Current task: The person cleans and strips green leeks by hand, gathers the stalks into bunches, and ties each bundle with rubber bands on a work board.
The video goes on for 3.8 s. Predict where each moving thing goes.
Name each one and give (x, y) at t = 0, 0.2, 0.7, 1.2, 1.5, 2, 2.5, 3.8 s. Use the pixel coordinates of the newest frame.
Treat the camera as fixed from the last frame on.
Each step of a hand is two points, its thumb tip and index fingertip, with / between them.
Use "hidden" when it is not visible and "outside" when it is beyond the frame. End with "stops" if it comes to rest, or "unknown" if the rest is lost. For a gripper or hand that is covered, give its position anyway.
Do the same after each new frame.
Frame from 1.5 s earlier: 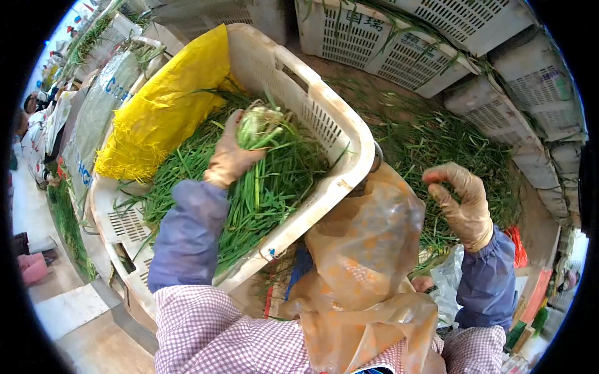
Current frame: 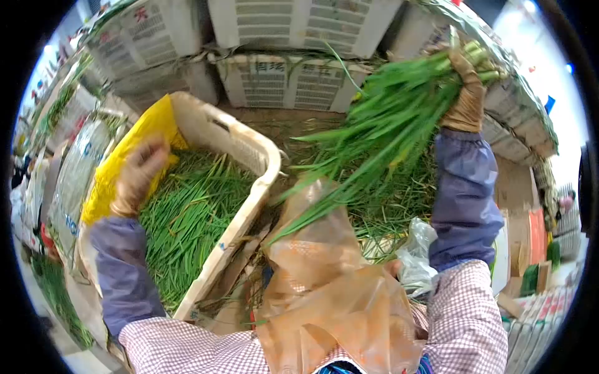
bunch of green leeks: (398, 112) (380, 116) (380, 227) (384, 227) (384, 216) (403, 123) (428, 144) (300, 220)
left hand: (168, 163)/(170, 149) (283, 15)/outside (357, 227)/(365, 233) (387, 281)/(383, 277) (385, 254)/(379, 254) (395, 141)/(389, 138) (392, 170)/(387, 165) (276, 297)/(274, 289)
right hand: (464, 62)/(452, 51) (483, 56)/(460, 40) (426, 160)/(427, 155) (402, 166)/(401, 169) (410, 169)/(400, 171) (404, 196)/(397, 198) (422, 188)/(392, 161) (390, 177)/(389, 174)

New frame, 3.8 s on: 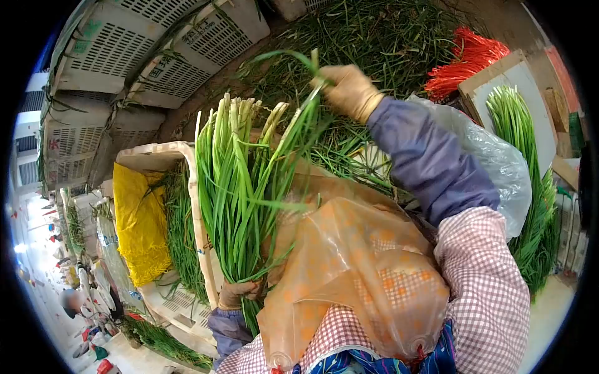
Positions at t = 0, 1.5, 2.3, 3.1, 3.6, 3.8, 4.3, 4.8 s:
bunch of green leeks: (239, 196) (230, 171) (233, 144) (234, 133) (232, 189) (238, 185) (247, 187) (247, 176)
left hand: (251, 284)/(252, 273) (268, 217)/(265, 206) (276, 208)/(276, 201) (227, 249)/(231, 228) (246, 281)/(259, 259) (256, 277)/(262, 263) (267, 269)/(265, 259) (257, 271)/(260, 263)
right hand: (315, 82)/(316, 77) (377, 52)/(381, 47) (284, 179)/(279, 161) (489, 120)/(490, 97) (274, 185)/(276, 161) (287, 157)/(287, 160) (286, 127)/(283, 120) (398, 21)/(384, 25)

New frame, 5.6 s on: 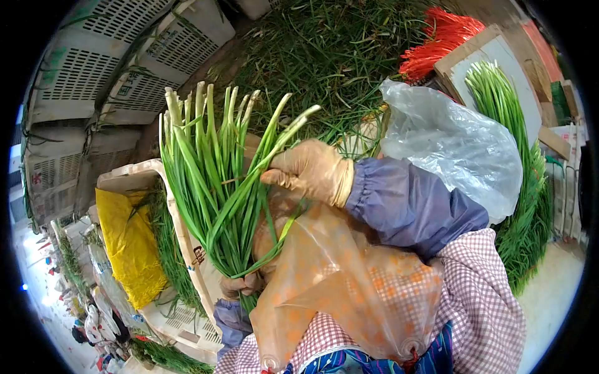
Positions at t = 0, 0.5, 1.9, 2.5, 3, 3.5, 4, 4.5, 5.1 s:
bunch of green leeks: (217, 192) (220, 191) (220, 198) (225, 194) (227, 199) (233, 200) (233, 197) stops
left hand: (240, 283)/(247, 275) (237, 283)/(247, 279) (246, 286)/(254, 272) (256, 284)/(260, 271) (257, 279)/(257, 268) (257, 280)/(254, 268) (262, 279)/(260, 269) (261, 284)/(259, 265) (254, 284)/(256, 274)
right hand: (264, 179)/(273, 171) (413, 26)/(410, 34) (354, 120)/(344, 104) (378, 80)/(372, 63) (232, 81)/(231, 77) (282, 56)/(283, 51) (299, 114)/(297, 94) (328, 100)/(326, 99) (281, 130)/(283, 112)

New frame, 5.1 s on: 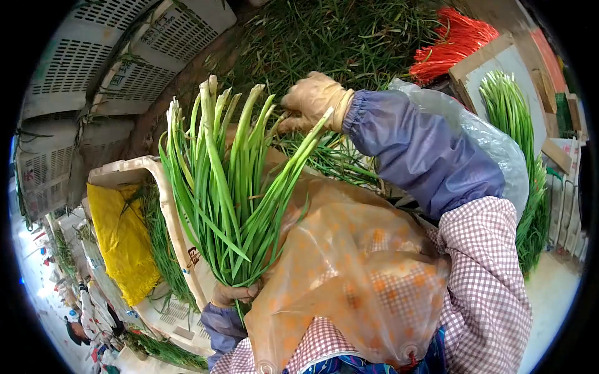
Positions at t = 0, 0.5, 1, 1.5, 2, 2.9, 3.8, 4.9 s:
bunch of green leeks: (227, 196) (228, 196) (225, 194) (225, 197) (222, 197) (220, 200) (220, 197) (222, 207)
left hand: (252, 291)/(254, 280) (250, 292)/(254, 281) (247, 292)/(256, 272) (245, 297)/(257, 270) stops
right hand: (285, 131)/(287, 110) (285, 121)/(287, 103) (275, 121)/(269, 110) (276, 146)/(270, 141) (278, 148)/(274, 144) (265, 132)/(265, 130) (273, 124)/(276, 128) (442, 48)/(433, 44)

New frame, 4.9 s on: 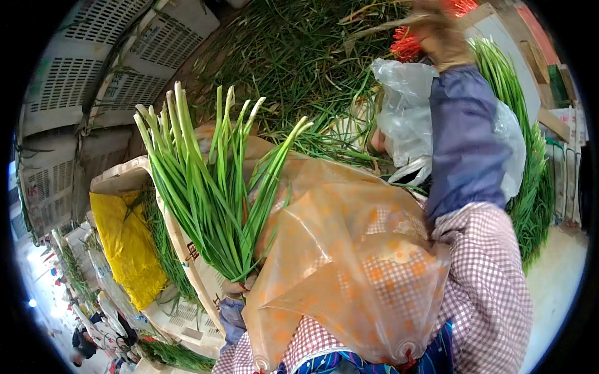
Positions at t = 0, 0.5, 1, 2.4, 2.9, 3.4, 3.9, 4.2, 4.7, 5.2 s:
right hand: (407, 15)/(397, 13) (281, 123)/(290, 117) (269, 135)/(261, 130) (233, 96)/(232, 105) (237, 107)/(228, 104) (331, 85)/(327, 89) (295, 124)/(294, 136) (300, 102)/(289, 121) (261, 112)/(252, 120) (226, 104)/(220, 100)

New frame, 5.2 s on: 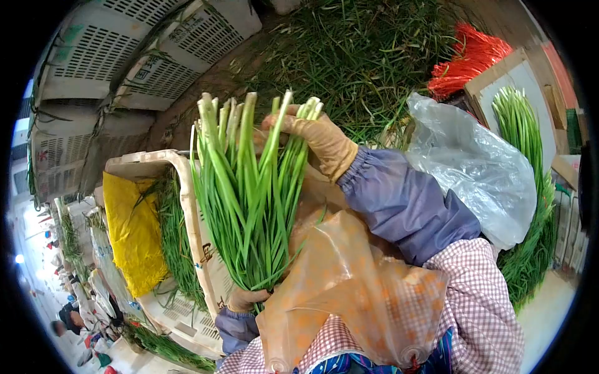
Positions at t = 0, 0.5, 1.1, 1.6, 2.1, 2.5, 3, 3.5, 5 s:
bunch of green leeks: (251, 196) (256, 212) (266, 218) (294, 230) (286, 221) (305, 223) (291, 230) (282, 225) (269, 232)
left hand: (267, 297)/(271, 272) (276, 299)/(272, 269) (279, 298)/(271, 274) (278, 320)/(272, 292) (220, 300)/(211, 269) (337, 214)/(299, 141) (260, 203)/(270, 149) (275, 218)/(287, 171) (263, 203)/(262, 174)
right hand: (281, 120)/(272, 113) (316, 132)/(286, 128) (333, 129)/(318, 142) (338, 159)/(311, 161) (312, 156)/(301, 161) (303, 156)/(295, 152) (394, 65)/(377, 58) (279, 139)/(280, 138) (299, 183)/(305, 185)

